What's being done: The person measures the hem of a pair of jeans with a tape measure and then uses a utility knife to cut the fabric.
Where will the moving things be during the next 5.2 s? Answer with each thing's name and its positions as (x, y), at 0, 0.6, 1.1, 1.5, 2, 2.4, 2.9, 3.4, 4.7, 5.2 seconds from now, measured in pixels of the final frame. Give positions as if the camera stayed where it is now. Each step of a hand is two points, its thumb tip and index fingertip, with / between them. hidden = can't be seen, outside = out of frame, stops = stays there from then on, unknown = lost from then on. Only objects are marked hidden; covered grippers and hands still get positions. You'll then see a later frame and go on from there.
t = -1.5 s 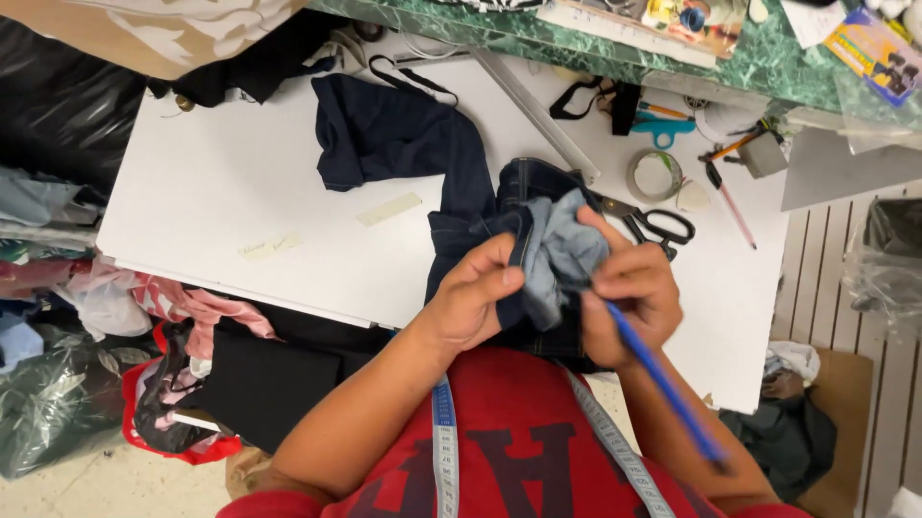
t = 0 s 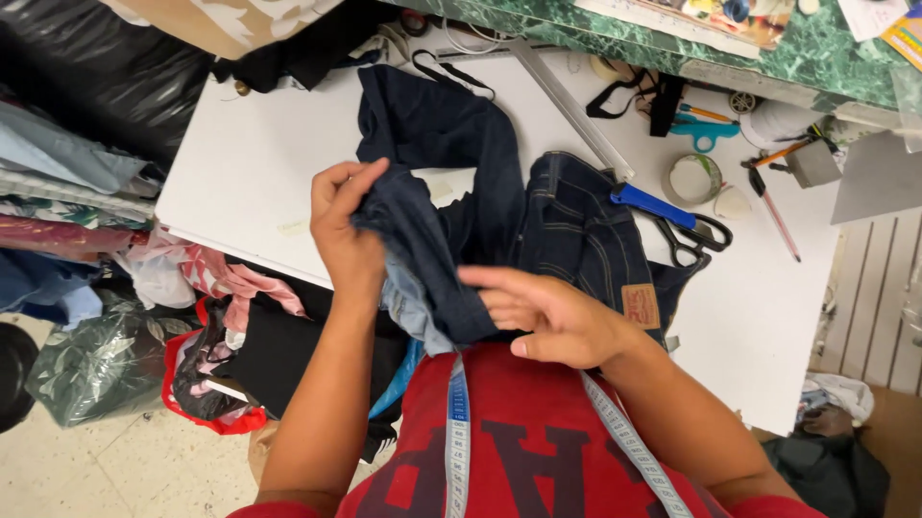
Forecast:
dark blue jeans: (497, 230) (494, 219) (514, 212) (515, 219) (500, 251) (529, 234) (536, 232) (530, 229) (499, 230) (499, 230)
blue and white tape measure: (458, 424) (458, 424) (458, 424) (458, 424) (458, 424) (458, 424) (458, 424) (458, 424) (466, 385) (526, 309)
left hand: (385, 193)/(382, 161) (152, 233)/(145, 259) (422, 243)/(385, 243) (288, 230)/(282, 216) (352, 258)/(316, 251) (323, 226)/(330, 233) (322, 220)/(336, 243) (268, 203)/(275, 198) (455, 319)/(463, 320) (396, 274)/(408, 254)
right hand: (507, 349)/(458, 270) (555, 195)/(541, 191) (535, 233)/(553, 182) (548, 236)/(554, 186) (487, 255)/(496, 236) (423, 258)/(424, 216) (426, 247)/(425, 240) (426, 229)/(424, 225) (415, 438)/(414, 433) (451, 312)/(449, 282)

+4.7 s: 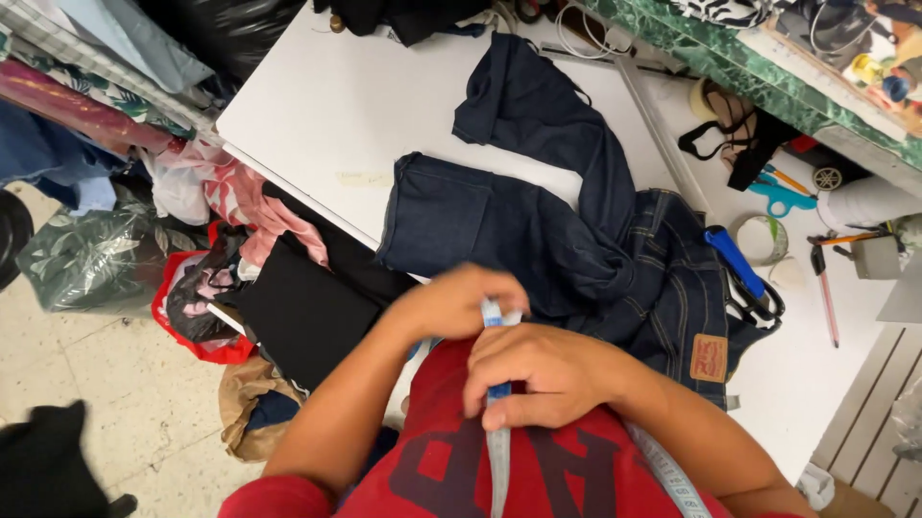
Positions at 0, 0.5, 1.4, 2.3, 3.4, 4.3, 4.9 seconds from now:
dark blue jeans: (591, 245) (591, 245) (580, 226) (561, 215) stops
blue and white tape measure: (497, 381) (570, 323) (545, 313) (535, 303) (498, 286) (498, 286) (516, 278)
left hand: (513, 314)/(519, 317) (454, 253)/(470, 237) (430, 156)/(430, 157) (425, 208)/(422, 169) (423, 227)/(402, 180) stops
right hand: (481, 424)/(469, 417) (516, 307)/(522, 277) (470, 206)/(470, 210) (468, 199)/(478, 182) (408, 177)/(420, 198) (413, 177)/(416, 195) (491, 209)/(499, 205)

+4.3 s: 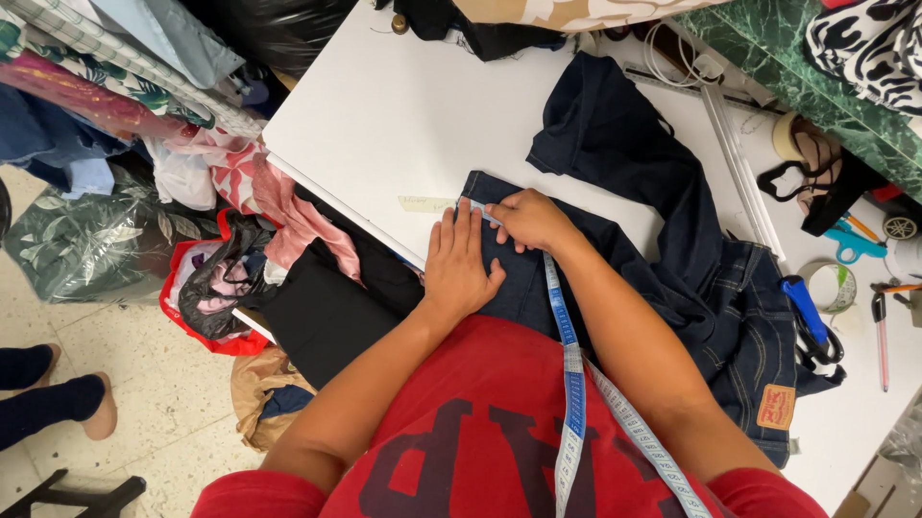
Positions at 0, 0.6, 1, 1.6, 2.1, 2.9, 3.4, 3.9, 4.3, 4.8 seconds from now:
blue and white tape measure: (562, 317) (580, 306) (578, 308) (578, 308) (579, 309) (583, 303) (538, 229) (530, 227) (534, 222) (548, 242)
right hand: (491, 210)/(490, 226) (567, 244)/(573, 238) (565, 242)/(574, 237) (565, 239)/(574, 233) (566, 237)/(575, 231) (569, 237)/(579, 230) (554, 230)/(565, 220) (559, 238)/(575, 230) (561, 233)/(575, 223) (558, 240)/(565, 225)

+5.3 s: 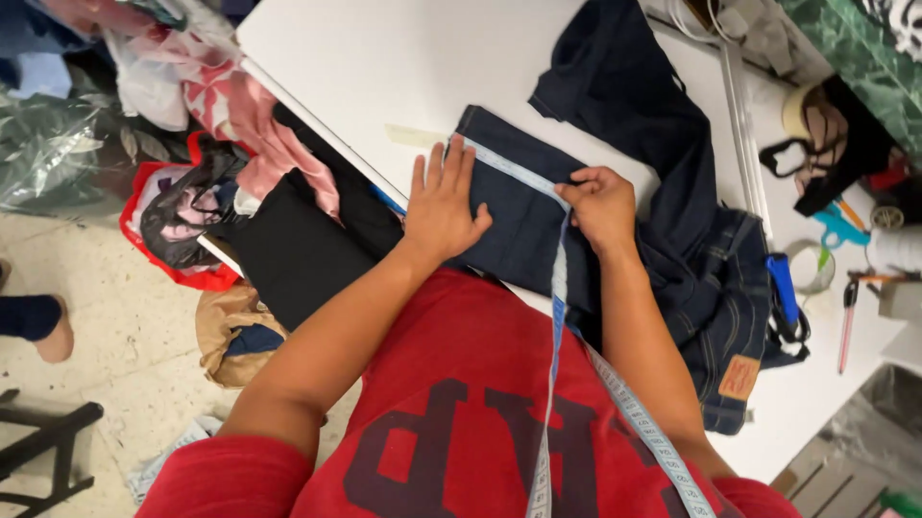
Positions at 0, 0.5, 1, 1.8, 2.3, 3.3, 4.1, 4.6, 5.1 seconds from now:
dark blue jeans: (655, 230) (655, 230) (655, 230) (626, 251) (735, 284) (654, 270) outside (626, 307) (693, 321)
blue and white tape measure: (559, 273) (564, 270) (566, 263) (588, 481) stops
large black scissors: (787, 324) (787, 324) (787, 324) (787, 324) (787, 324) (787, 324) (767, 297) (797, 243) (797, 243)
left hand: (483, 210)/(471, 150) (484, 209)/(470, 152) (481, 199)/(471, 150) (422, 176)/(429, 154) (439, 82)/(452, 33) (555, 333)/(544, 318) (602, 411)/(593, 382) (568, 345)/(596, 344) (700, 301)/(706, 285)
right hand: (560, 186)/(573, 177) (560, 189)/(572, 180) (560, 190)/(573, 181) (709, 292)/(740, 282) (716, 307)/(725, 296) (723, 297)/(750, 267) (760, 301)/(765, 279) (676, 267)/(686, 245) (720, 369)/(719, 369)

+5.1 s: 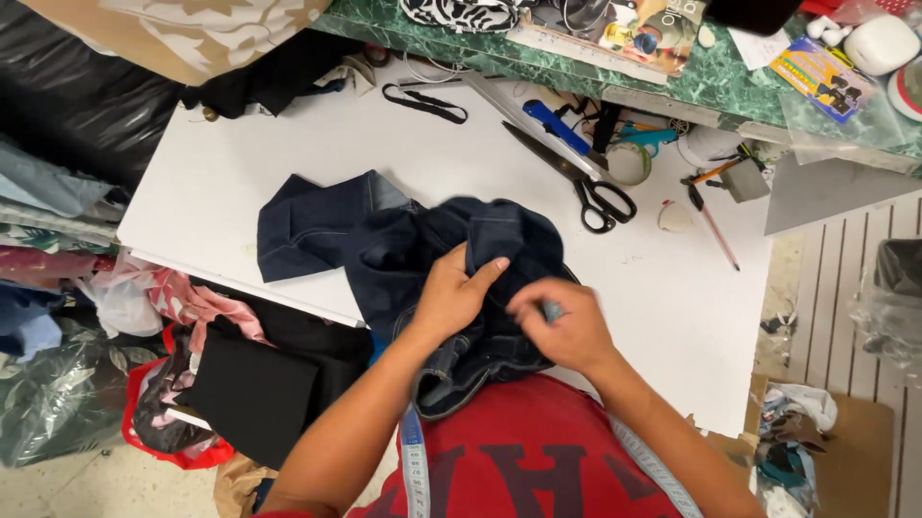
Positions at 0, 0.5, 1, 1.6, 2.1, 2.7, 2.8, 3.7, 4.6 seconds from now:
blue utility knife: (558, 127) (558, 127) (558, 127) (610, 165) (683, 333) (590, 345) (595, 343) (629, 283) (609, 268)
left hand: (499, 260)/(503, 246) (468, 306)/(484, 299) (505, 303)/(529, 269) (504, 311)/(521, 278) (550, 321)/(556, 308) (445, 241)/(516, 232) (449, 244)/(514, 232) (515, 275)/(515, 246) (531, 281)/(531, 254)
right hand: (521, 307)/(511, 306) (577, 297)/(574, 287) (540, 164)/(543, 156) (586, 189)/(603, 213) (621, 312)/(614, 308) (545, 295)/(557, 290) (554, 290)/(562, 287) (555, 275)/(554, 274) (535, 275)/(535, 272)

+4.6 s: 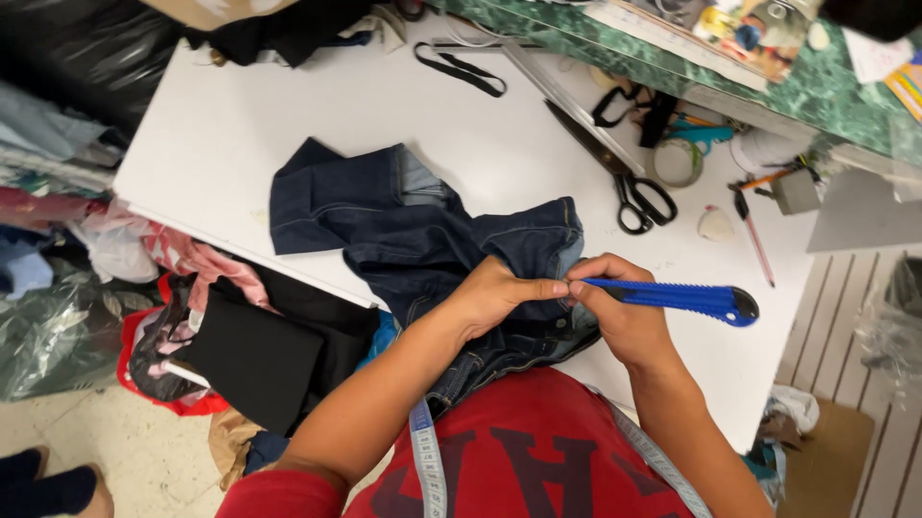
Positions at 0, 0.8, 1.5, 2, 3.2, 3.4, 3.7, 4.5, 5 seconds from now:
blue utility knife: (666, 296) (665, 337) (622, 268) (665, 316) (697, 307) (698, 319) (698, 342) (676, 359) (658, 409)
left hand: (568, 291)/(567, 259) (532, 215)/(538, 194) (525, 238)/(533, 210) (524, 196)/(530, 182) (566, 274)/(570, 266) (549, 254)/(558, 248) (543, 244)/(566, 248) (534, 270)/(544, 255) (511, 225)/(532, 224)
right hand: (570, 284)/(570, 279) (571, 292)/(574, 287) (579, 263)/(567, 245) (571, 282)/(579, 278) (599, 284)/(597, 277) (600, 301)/(598, 293) (600, 303)/(604, 291) (583, 324)/(582, 318) (563, 368)/(563, 359)

